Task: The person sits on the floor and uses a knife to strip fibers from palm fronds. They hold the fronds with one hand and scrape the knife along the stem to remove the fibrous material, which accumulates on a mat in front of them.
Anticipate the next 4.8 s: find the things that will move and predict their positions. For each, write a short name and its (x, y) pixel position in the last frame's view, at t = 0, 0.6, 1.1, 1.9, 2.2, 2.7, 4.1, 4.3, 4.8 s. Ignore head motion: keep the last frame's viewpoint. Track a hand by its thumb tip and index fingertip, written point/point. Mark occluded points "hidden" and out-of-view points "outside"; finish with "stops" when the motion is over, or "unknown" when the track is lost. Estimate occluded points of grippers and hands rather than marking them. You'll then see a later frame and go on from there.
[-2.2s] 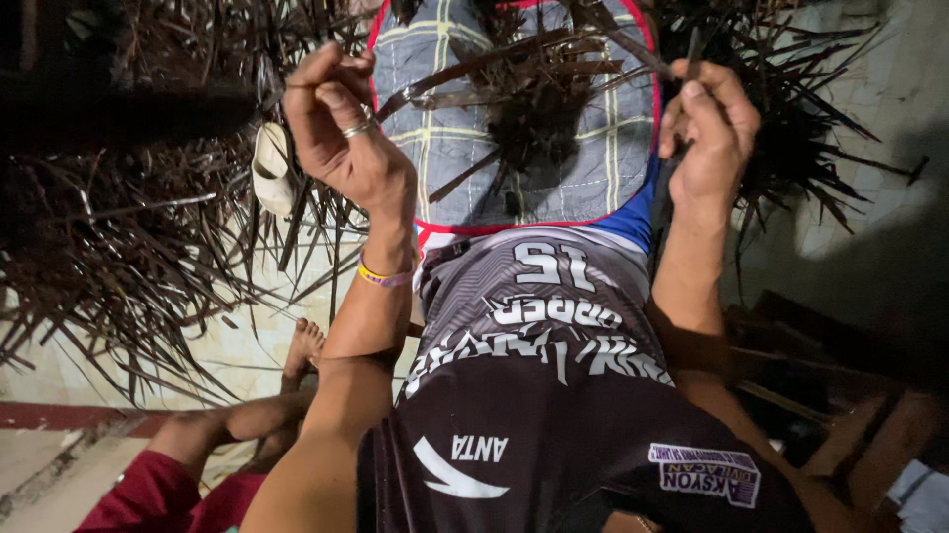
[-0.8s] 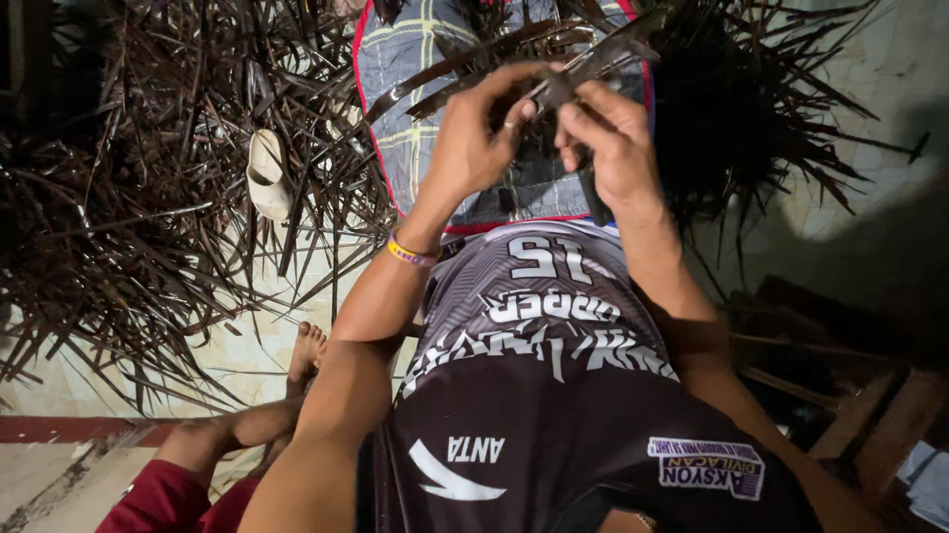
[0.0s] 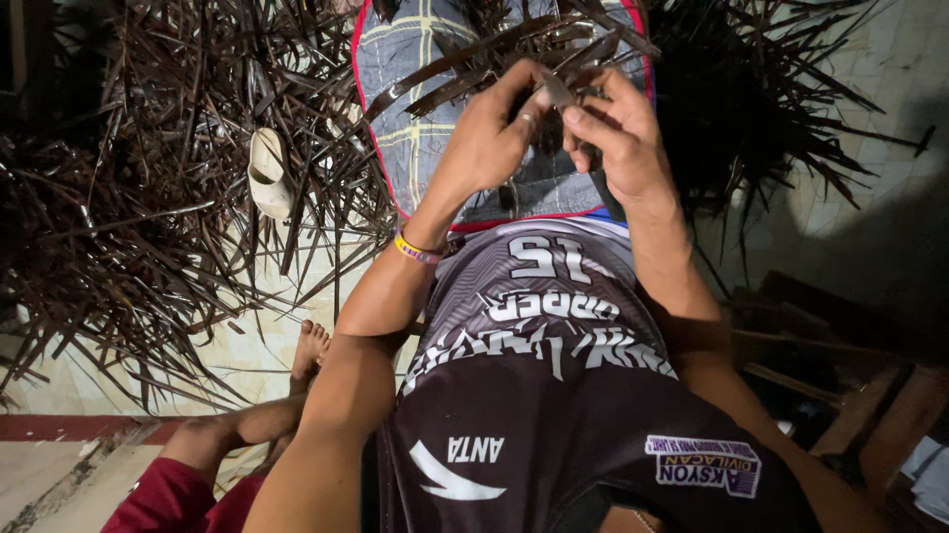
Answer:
knife with dark handle: (565, 101) (580, 114) (578, 90) (547, 93) (573, 93) (541, 127) (549, 114) (555, 111) (569, 90)
thin brown palm frond strip: (571, 71) (570, 96) (554, 88) (511, 89) (532, 71) (553, 105) (546, 97) stops
left hand: (536, 104)/(544, 101) (552, 121)/(548, 142) (520, 120)/(529, 137) (480, 128)/(475, 144) (506, 109)/(498, 131) (526, 126)/(526, 146) (529, 113)/(542, 130) (531, 112)/(538, 131) (520, 121)/(534, 124)
right hand: (568, 114)/(572, 90) (573, 126)/(574, 103) (566, 91)/(564, 80) (546, 104)/(542, 84) (570, 96)/(568, 88) (543, 128)/(541, 106) (551, 121)/(543, 90) (556, 116)/(549, 82) (562, 107)/(560, 79)

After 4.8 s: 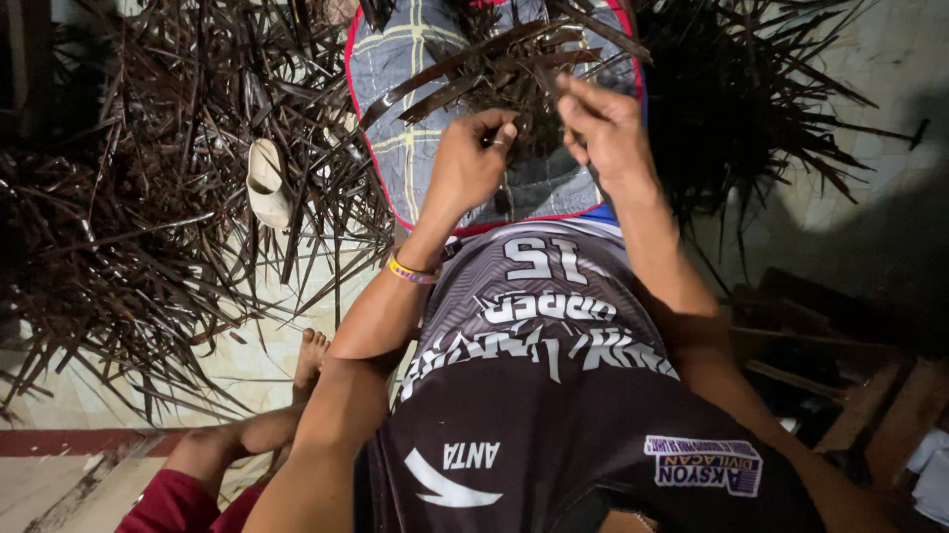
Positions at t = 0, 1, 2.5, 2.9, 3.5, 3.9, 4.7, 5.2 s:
knife with dark handle: (560, 95) (565, 100) (570, 97) (542, 113) (614, 73) (560, 94) (559, 86) (539, 120)
thin brown palm frond strip: (540, 96) (552, 86) (537, 101) (540, 99) (559, 95) (539, 90) (535, 79) (514, 73)
left hand: (513, 127)/(527, 130) (526, 118)/(538, 106) (497, 123)/(506, 123) (515, 119)/(519, 135) (513, 138)/(522, 146) (537, 115)/(529, 117) (508, 119)/(505, 110) (494, 96)/(501, 91)
right hand: (555, 112)/(552, 85) (569, 96)/(569, 70) (566, 91)/(560, 84) (547, 119)/(545, 116) (614, 75)/(601, 50) (563, 93)/(554, 78) (561, 85)/(559, 69) (545, 118)/(538, 108)

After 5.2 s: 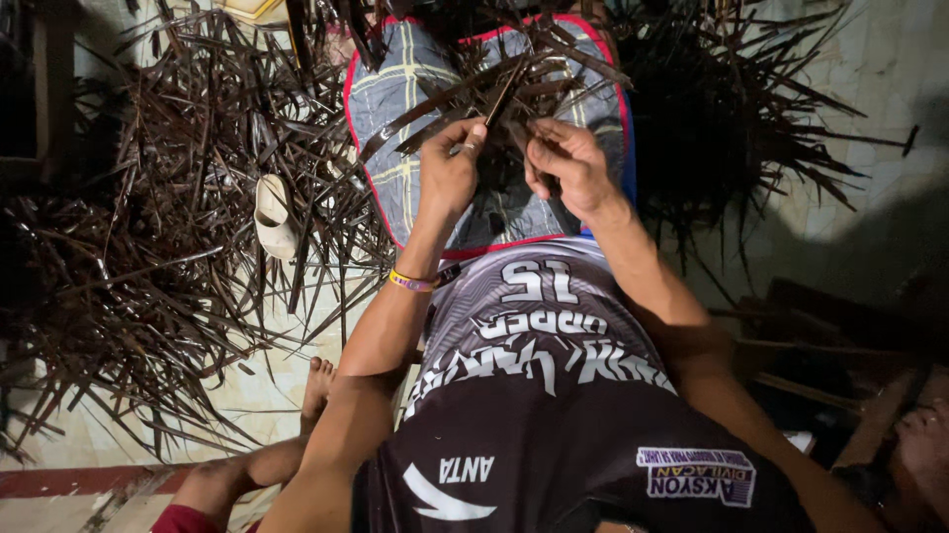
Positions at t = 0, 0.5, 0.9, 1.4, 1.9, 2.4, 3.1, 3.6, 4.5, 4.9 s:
knife with dark handle: (525, 144) (548, 119) (549, 122) (539, 143) (530, 147) (530, 150) (535, 146) (525, 149) (516, 138) (517, 121)
thin brown palm frond strip: (500, 101) (482, 87) (501, 104) (527, 116) (531, 122) (536, 126) (538, 128) (534, 120) (535, 117) (512, 121)
left hand: (481, 123)/(489, 118) (458, 116)/(474, 112) (478, 132)/(494, 116) (509, 132)/(508, 150) (521, 137)/(510, 158) (517, 144)/(519, 160) (514, 153)/(515, 172) (503, 146)/(510, 159) (511, 142)/(513, 163) (491, 138)/(501, 156)
right hand: (531, 141)/(523, 133) (550, 124)/(546, 112) (548, 128)/(547, 118) (537, 144)/(527, 141) (535, 148)/(522, 145) (536, 154)/(529, 152) (522, 147)/(534, 141) (528, 150)/(520, 129) (523, 134)/(517, 124) (524, 116)/(519, 124)

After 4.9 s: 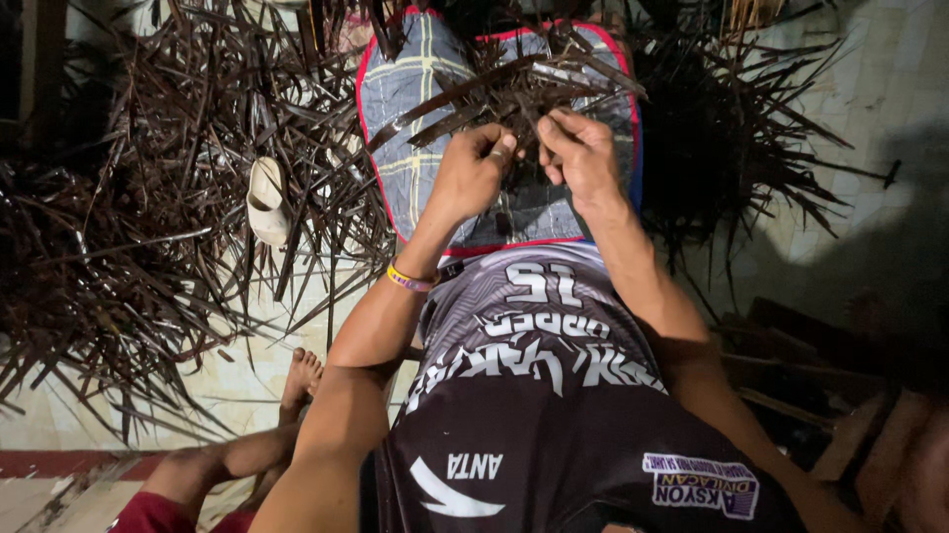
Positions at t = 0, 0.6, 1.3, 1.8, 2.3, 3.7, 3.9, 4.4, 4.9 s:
knife with dark handle: (535, 124) (593, 108) (536, 145) (532, 151) (529, 159) (550, 147) (593, 118) (602, 114) (546, 157)
thin brown palm frond strip: (531, 124) (530, 90) (538, 136) (531, 140) (528, 149) (544, 132) (554, 125) (558, 125) (537, 116)
left hand: (511, 140)/(518, 158) (508, 130)/(516, 144) (527, 154)/(525, 163) (522, 167)/(523, 162) (523, 161)/(525, 158) (529, 148)/(535, 151) (526, 153)/(528, 148) (519, 154)/(525, 158) (519, 139)/(516, 155)
right hand: (542, 120)/(537, 128) (590, 110)/(588, 114) (538, 143)/(534, 133) (534, 149)/(526, 129) (538, 152)/(531, 135) (558, 142)/(549, 131) (584, 124)/(562, 108) (602, 105)/(584, 90) (551, 153)/(551, 152)

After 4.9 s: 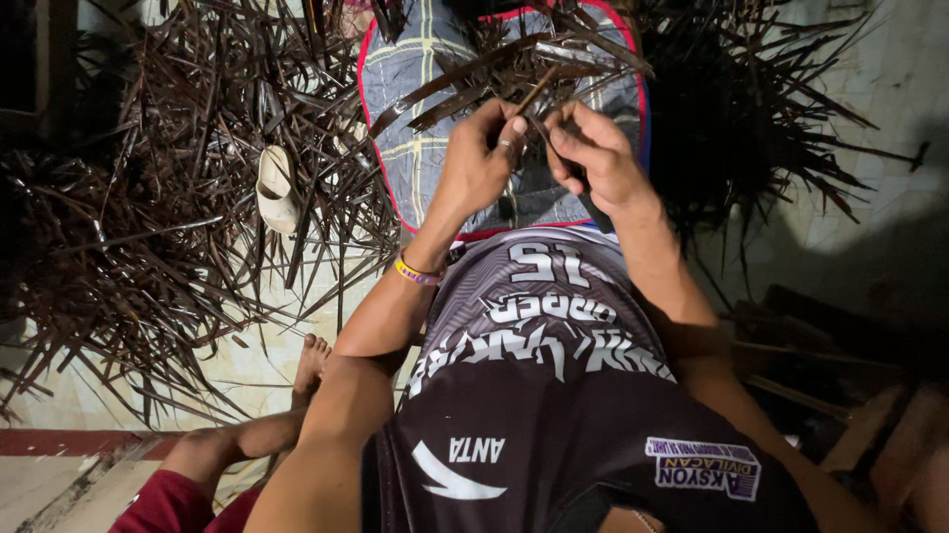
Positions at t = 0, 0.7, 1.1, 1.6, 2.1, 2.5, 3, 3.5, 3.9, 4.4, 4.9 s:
knife with dark handle: (547, 136) (564, 141) (590, 106) (598, 84) (591, 88) (584, 100) (600, 105) (568, 114) (626, 89) (621, 99) (664, 82)
thin brown palm frond strip: (537, 93) (556, 113) (551, 85) (545, 84) (554, 109) (556, 114) (561, 114) (543, 103) (571, 100) (576, 107) (586, 86)
left hand: (519, 118)/(517, 135) (540, 137)/(538, 156) (531, 121)/(537, 138) (521, 117)/(525, 121) (522, 139)/(539, 132) (524, 143)/(543, 132) (512, 157)/(528, 123) (509, 154)/(525, 149) (506, 156)/(525, 145) (510, 159)/(531, 148) (501, 164)/(529, 143)
right hand: (552, 132)/(552, 131) (558, 132)/(555, 131) (591, 110)/(600, 112) (598, 97)/(572, 75) (599, 91)/(588, 96) (534, 153)/(564, 110) (572, 119)/(592, 132) (523, 154)/(566, 123) (565, 119)/(610, 99) (560, 129)/(605, 88) (585, 103)/(640, 83)

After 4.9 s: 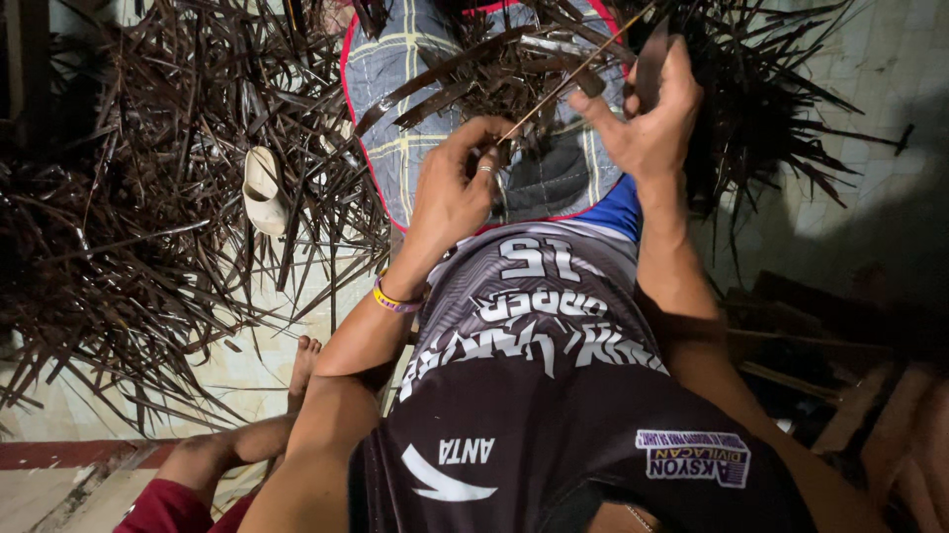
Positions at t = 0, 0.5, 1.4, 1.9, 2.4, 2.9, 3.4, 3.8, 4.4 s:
knife with dark handle: (649, 71) (589, 89) (592, 85) (593, 80) (599, 83) (611, 72) (610, 78) (602, 86) (579, 86)
left hand: (487, 158)/(516, 137) (514, 142)/(539, 122) (513, 136)/(537, 116) (520, 138)/(546, 117) (515, 138)/(541, 119) (514, 139)/(540, 123) (517, 142)/(542, 125) (516, 142)/(538, 126) (503, 144)/(529, 105)
right hand: (570, 94)/(626, 73) (532, 135)/(582, 95) (564, 121)/(576, 124) (579, 136)/(573, 103) (581, 124)/(592, 100) (600, 123)/(599, 93) (611, 94)/(609, 98) (538, 153)/(587, 120) (528, 131)/(578, 121)

